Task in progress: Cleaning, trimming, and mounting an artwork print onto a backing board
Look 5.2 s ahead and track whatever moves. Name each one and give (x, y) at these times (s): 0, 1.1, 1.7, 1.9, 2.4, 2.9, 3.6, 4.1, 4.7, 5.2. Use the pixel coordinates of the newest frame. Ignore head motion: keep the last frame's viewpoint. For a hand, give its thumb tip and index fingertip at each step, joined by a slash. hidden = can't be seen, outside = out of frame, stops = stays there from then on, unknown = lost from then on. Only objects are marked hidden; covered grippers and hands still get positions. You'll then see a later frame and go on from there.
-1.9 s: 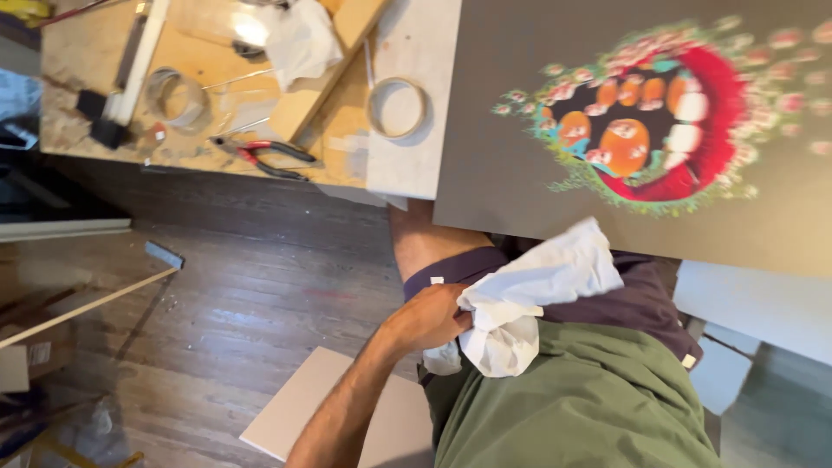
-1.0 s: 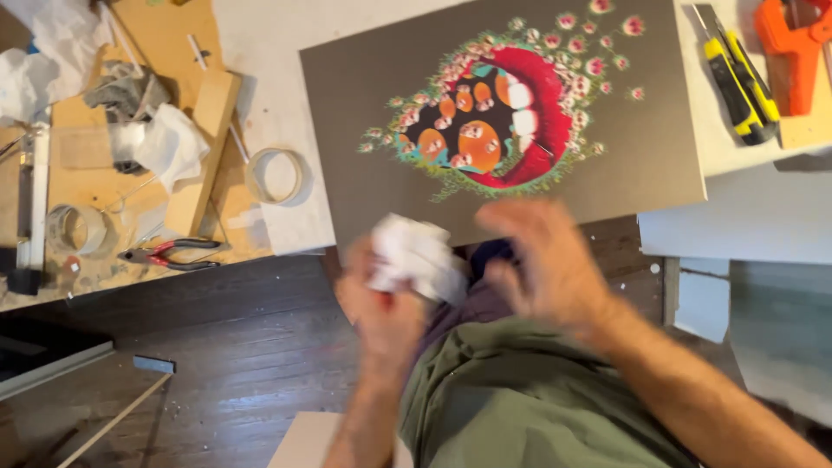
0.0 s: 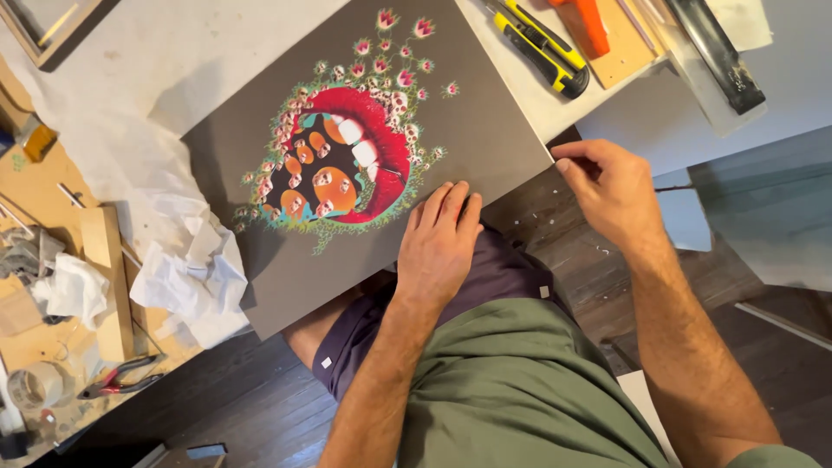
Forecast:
yellow and black utility knife: (542, 49) (589, 36) (612, 164) (610, 162) (603, 156) (602, 162) (600, 159) (600, 163) (598, 169) (629, 166)
left hand: (481, 223)/(473, 197) (452, 201)/(494, 179) (483, 183)/(512, 164) (512, 158)/(513, 174) (527, 158)/(529, 155) (509, 161)/(540, 145) (515, 164)/(537, 149) (505, 169)/(537, 147) (536, 150)/(533, 150) (515, 163)/(519, 163)
right hand: (564, 162)/(556, 148) (595, 69)/(603, 23) (623, 184)/(613, 148) (619, 179)/(609, 144) (615, 170)/(598, 140) (615, 175)/(597, 144) (618, 175)/(602, 141) (617, 178)/(599, 145) (616, 185)/(594, 151) (641, 183)/(629, 150)

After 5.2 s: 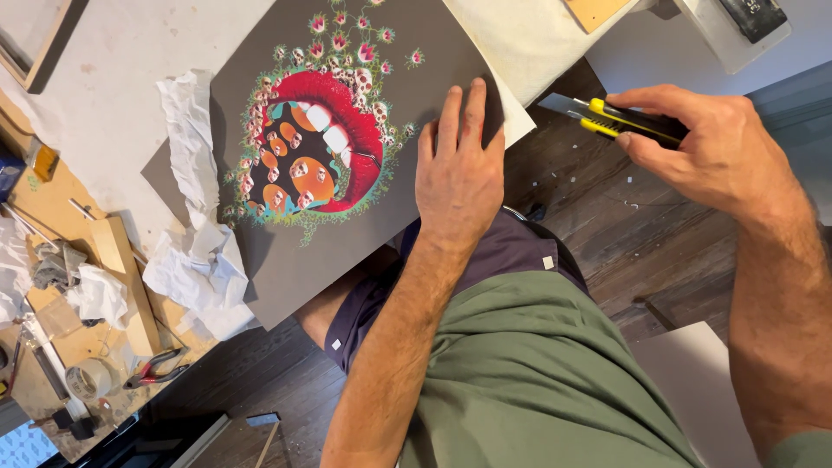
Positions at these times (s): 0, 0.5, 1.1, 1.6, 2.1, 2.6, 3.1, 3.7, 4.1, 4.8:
mouth artwork print on backing board: (329, 140) (330, 137) (312, 157) stops
crumpled white paper towel: (196, 251) (196, 251) (196, 251) (191, 242) (204, 290) (454, 261) (346, 228) (398, 335) (523, 75) (529, 108)
yellow and black utility knife: (621, 121) (629, 91) (471, 12) (460, 18) (449, 23) (438, 28) stops
left hand: (486, 134)/(493, 133) (478, 153)/(486, 176) (351, 247)/(347, 241) (230, 269)/(181, 255) (214, 340)/(193, 322) (356, 328)/(356, 330) (370, 322)/(371, 327) (373, 320)/(379, 323) (391, 297)/(397, 289) (415, 250)/(423, 236)
right hand: (633, 140)/(618, 103) (622, 126)/(641, 68) (490, 10)/outside unknown

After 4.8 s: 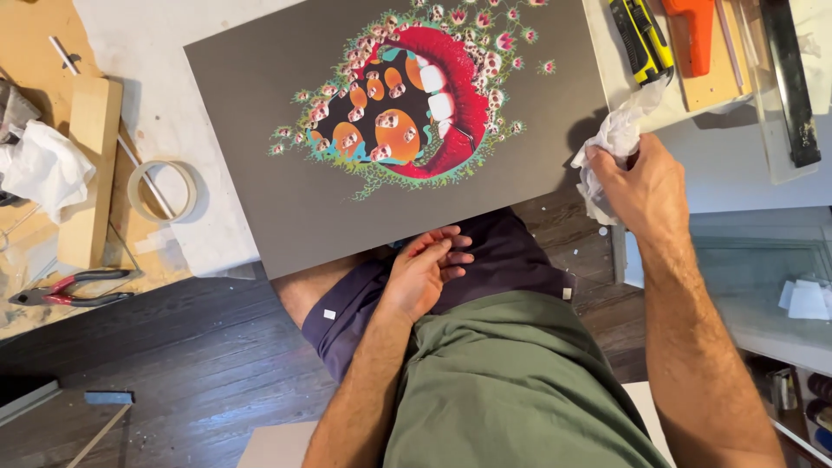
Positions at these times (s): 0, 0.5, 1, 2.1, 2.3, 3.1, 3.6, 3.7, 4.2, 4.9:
mouth artwork print on backing board: (403, 117) (403, 117) (403, 117) (403, 117) (403, 117) (403, 117) (415, 100) (410, 103) (413, 91) (404, 62)
crumpled white paper towel: (614, 149) (620, 152) (587, 154) (503, 272) (483, 279) (260, 388) (263, 368) (251, 370) (268, 364) (398, 351)
left hand: (448, 242)/(459, 231) (442, 241)/(452, 233) (443, 239)/(453, 232) (494, 344)/(508, 310) (498, 300)/(507, 268) (256, 307)/(259, 286) (272, 290)/(265, 271) (257, 289)/(257, 265) (275, 288)/(271, 265) (423, 286)/(409, 277)
right hand: (596, 151)/(621, 163) (616, 146)/(618, 157) (600, 164)/(606, 128) (530, 312)/(522, 270) (521, 293)/(510, 276) (485, 230)/(480, 233) (498, 208)/(497, 191) (490, 210)/(493, 212) (494, 195)/(507, 196) unknown

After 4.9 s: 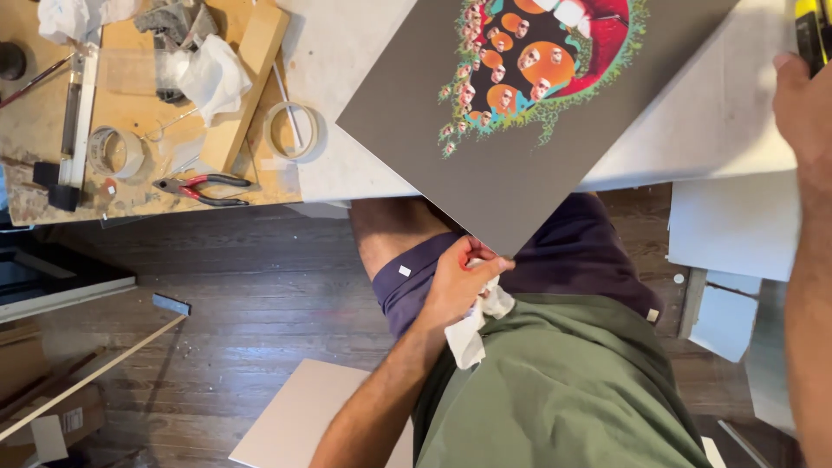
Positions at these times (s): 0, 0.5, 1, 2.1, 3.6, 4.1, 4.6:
mouth artwork print on backing board: (553, 45) (541, 59) (526, 91) (521, 95) (514, 106) stops
yellow and black utility knife: hidden (799, 143) (637, 263) (626, 258) (569, 242) (569, 250) (544, 284)
left hand: (506, 267)/(492, 256) (457, 265)/(451, 256) (484, 247)/(494, 242) (517, 253)/(502, 235) (490, 230)/(478, 245) (493, 234)/(474, 249) (485, 279)/(479, 255)

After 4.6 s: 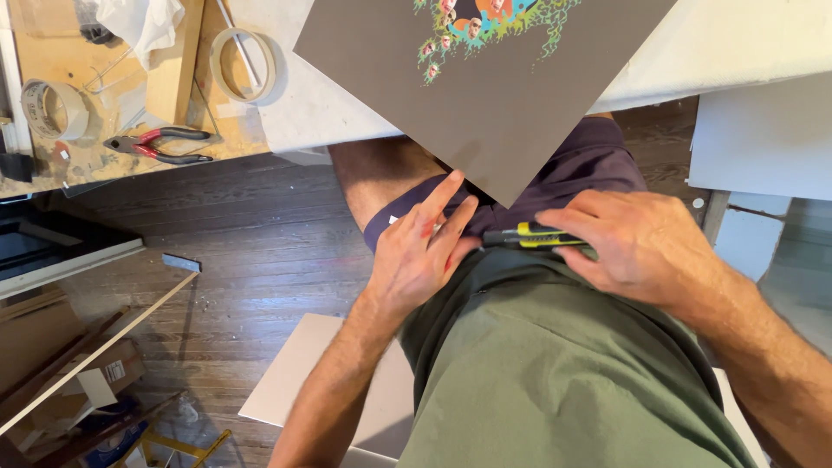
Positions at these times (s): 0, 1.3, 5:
crumpled white paper towel: hidden (437, 182) (452, 197)
yellow and black utility knife: (546, 235) (648, 219) hidden
left hand: (479, 232)/(470, 205) (433, 209)/(425, 171) (455, 228)/(437, 200)
right hand: (563, 247)/(546, 218) (644, 246)/(641, 201) (635, 106)/(655, 51)

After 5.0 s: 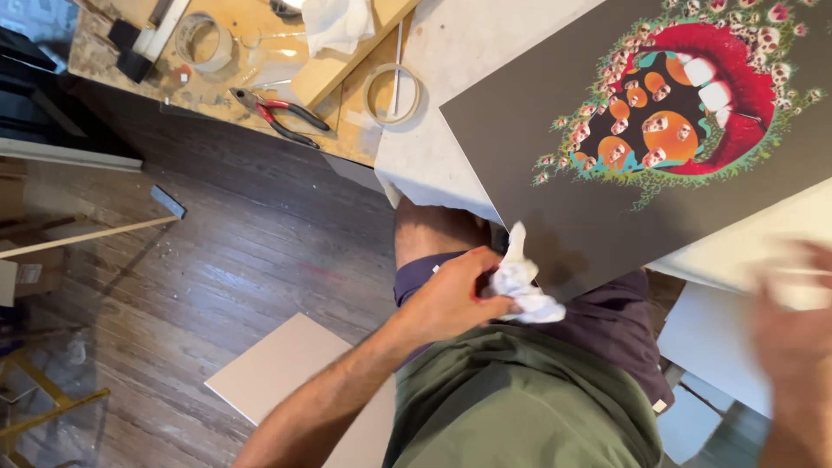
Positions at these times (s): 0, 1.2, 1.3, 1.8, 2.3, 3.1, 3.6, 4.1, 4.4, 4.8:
crumpled white paper towel: (523, 283) (530, 31) (499, 51) (500, 86) outside outside outside outside outside outside
left hand: (517, 310)/(506, 279) (374, 94)/(374, 74) (370, 93)/(370, 75) (360, 90)/(369, 79) (370, 89)/(381, 80) (382, 90)/(393, 84) (390, 90)/(402, 90) (393, 94)/(403, 92) (395, 95)/(402, 92) (434, 167)/(438, 162)
right hand: (689, 282)/(720, 251) (578, 18)/(562, 8) (537, 58)/(530, 49) (538, 105)/(524, 87) outside outside outside outside outside (793, 251)/(801, 219)

